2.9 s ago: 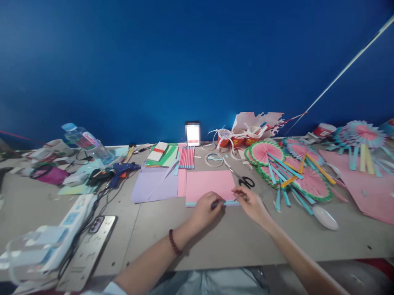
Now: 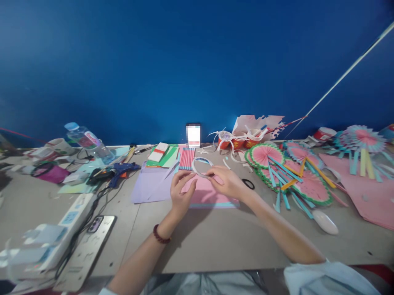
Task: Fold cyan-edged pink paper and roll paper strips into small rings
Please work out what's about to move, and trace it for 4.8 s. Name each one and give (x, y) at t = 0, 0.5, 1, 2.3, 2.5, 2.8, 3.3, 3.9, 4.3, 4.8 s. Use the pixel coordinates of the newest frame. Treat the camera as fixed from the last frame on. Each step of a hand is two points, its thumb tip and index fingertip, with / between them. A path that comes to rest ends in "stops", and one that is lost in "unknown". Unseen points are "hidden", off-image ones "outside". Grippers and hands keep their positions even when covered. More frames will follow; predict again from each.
thin white tape roll: (202, 167) (207, 175) (207, 178) (203, 170) (204, 170) (211, 166) (215, 165) stops
small white tape piece: hidden hidden hidden hidden hidden (214, 196) (215, 187) (217, 189) (226, 199) (253, 185)
left hand: (194, 180)/(195, 175) (197, 180)/(196, 181) (198, 181)/(198, 182) (198, 181)/(198, 183) (198, 181)/(198, 182) (210, 201)/(216, 202) (214, 192)/(213, 188) (216, 194)/(216, 190) (225, 203)/(225, 198) (229, 211)/(231, 207)
right hand: (209, 178)/(205, 178) (206, 180)/(208, 181) (205, 180)/(206, 181) (205, 178)/(206, 178) (206, 178)/(207, 180) (212, 170)/(213, 171) (215, 171)/(215, 171) (220, 191)/(220, 190) (229, 197)/(228, 199) (256, 193)/(253, 187)

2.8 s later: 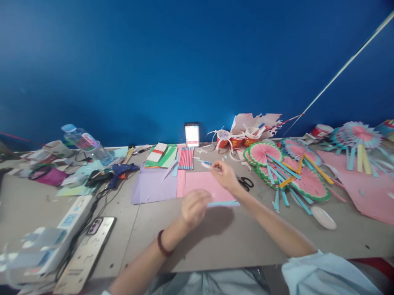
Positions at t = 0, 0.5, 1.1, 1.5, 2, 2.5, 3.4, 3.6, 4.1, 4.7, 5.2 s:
pink paper with cyan edge: (210, 187) (210, 187) (210, 187) (210, 187) (213, 187) (218, 202) (216, 204) (216, 205) (215, 197) stops
small white tape piece: (212, 195) (214, 187) (216, 189) (225, 198) (251, 184) (261, 189) (254, 200) (254, 204) (241, 212) (227, 214) (224, 212)
left hand: (208, 201)/(215, 202) (213, 191)/(212, 187) (215, 193)/(215, 190) (224, 202)/(225, 197) (229, 210)/(231, 206) (249, 263)/(238, 225) (239, 254)/(233, 225) (239, 253)/(233, 224) (230, 225)/(233, 219) (223, 214)/(224, 217) (222, 216)/(223, 218)
right hand: (211, 170)/(212, 171) (214, 170)/(213, 170) (219, 191)/(219, 190) (228, 196)/(227, 198) (254, 191)/(252, 185) (261, 202)/(261, 191) (252, 217)/(255, 202) (254, 215)/(254, 207) (244, 215)/(241, 213) (229, 219)/(227, 216) (226, 218)/(224, 214)

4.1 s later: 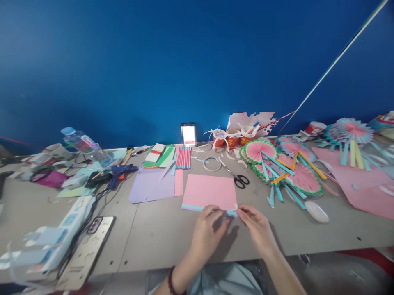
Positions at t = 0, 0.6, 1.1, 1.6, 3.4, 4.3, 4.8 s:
black-handled scissors: (238, 178) (238, 178) (238, 178) (236, 177) hidden (218, 215) (218, 216)
small white tape piece: (236, 207) (222, 209) (219, 207) (212, 201) (207, 195) stops
left hand: (225, 219)/(228, 213) (218, 209)/(219, 211) (217, 211)/(218, 213) (212, 202)/(211, 206) (209, 196)/(206, 200) stops
right hand: (238, 210)/(236, 208) (224, 213)/(223, 211) (221, 213)/(220, 209) (240, 185)/(237, 183) unknown

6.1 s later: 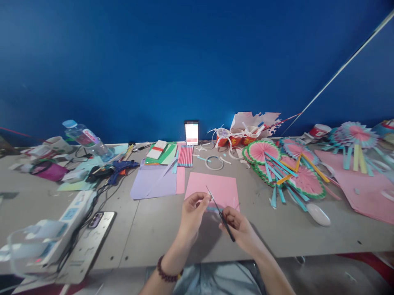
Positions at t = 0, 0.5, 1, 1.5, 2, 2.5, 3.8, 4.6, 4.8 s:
pink paper with cyan edge: (212, 189) (212, 189) (212, 189) (212, 189) (212, 189) (212, 189) (212, 189) (220, 206) (226, 219)
black-handled scissors: (222, 215) (222, 215) (222, 215) (222, 215) (221, 214) (232, 206) (248, 185) stops
small white tape piece: (211, 196) (211, 196) (211, 196) (211, 196) (211, 197) (210, 196) (231, 206) (267, 202) (267, 203)
left hand: (211, 196)/(209, 200) (211, 197)/(209, 200) (212, 196)/(209, 200) (211, 196)/(208, 199) (211, 196)/(208, 200) (211, 197)/(209, 201) (230, 208)/(231, 209) (250, 268)/(238, 234) (239, 265)/(240, 251)
right hand: (215, 225)/(225, 223) (215, 225)/(225, 223) (215, 225)/(226, 223) (215, 225)/(226, 223) (215, 224)/(226, 224) (228, 210)/(235, 212) (231, 209)/(232, 209) (267, 207)/(266, 209) (268, 208)/(268, 210)

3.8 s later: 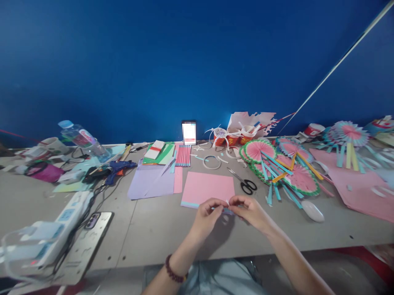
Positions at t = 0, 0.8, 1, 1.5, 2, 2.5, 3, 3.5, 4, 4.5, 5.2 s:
pink paper with cyan edge: (209, 189) (216, 204) (222, 217) (234, 210) (204, 203) (195, 210) (195, 206) (197, 214) (210, 206) (212, 175) (220, 175)
small white tape piece: (227, 204) (263, 199) (263, 200) (274, 183) (236, 159) (229, 168) (232, 165) (222, 166) hidden hidden hidden
left hand: (226, 206)/(227, 207) (246, 265)/(235, 232) (235, 262)/(236, 248) (220, 213)/(219, 215) (202, 172)/(200, 168) (206, 180)/(204, 178) (202, 175)/(196, 178) (205, 179)/(199, 181) (208, 179)/(201, 181) (207, 165)/(203, 170) (200, 161)/(203, 161)
right hand: (227, 207)/(228, 207) (262, 205)/(262, 206) (263, 205)/(263, 207) (277, 189)/(273, 189) (239, 178)/(234, 165) (228, 186)/(225, 171) (226, 185)/(229, 169) (210, 189)/(219, 169) (214, 180)/(221, 160) (212, 162)/(220, 135) (207, 153)/(212, 132)

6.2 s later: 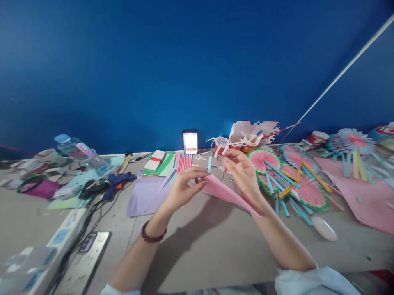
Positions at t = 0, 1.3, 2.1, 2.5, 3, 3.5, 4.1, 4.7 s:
pink paper with cyan edge: (225, 193) (211, 214) (170, 223) (170, 223) (170, 223) (167, 215) (180, 200) (200, 194)
small white tape piece: (225, 151) (204, 172) (207, 174) (207, 174) (209, 174) (208, 200) (216, 191) (226, 180)
left hand: (207, 181)/(211, 177) (203, 173)/(203, 176) (207, 176)/(206, 177) (204, 174)/(204, 175) (200, 184)/(201, 173) (185, 242)/(194, 223) (191, 209)/(192, 215) (183, 206)/(178, 206)
right hand: (223, 160)/(224, 156) (215, 175)/(201, 174) (212, 180)/(209, 180) (207, 177)/(207, 165) (212, 178)/(213, 178) (214, 211)/(211, 203) (208, 207)/(209, 187) (225, 208)/(228, 184)

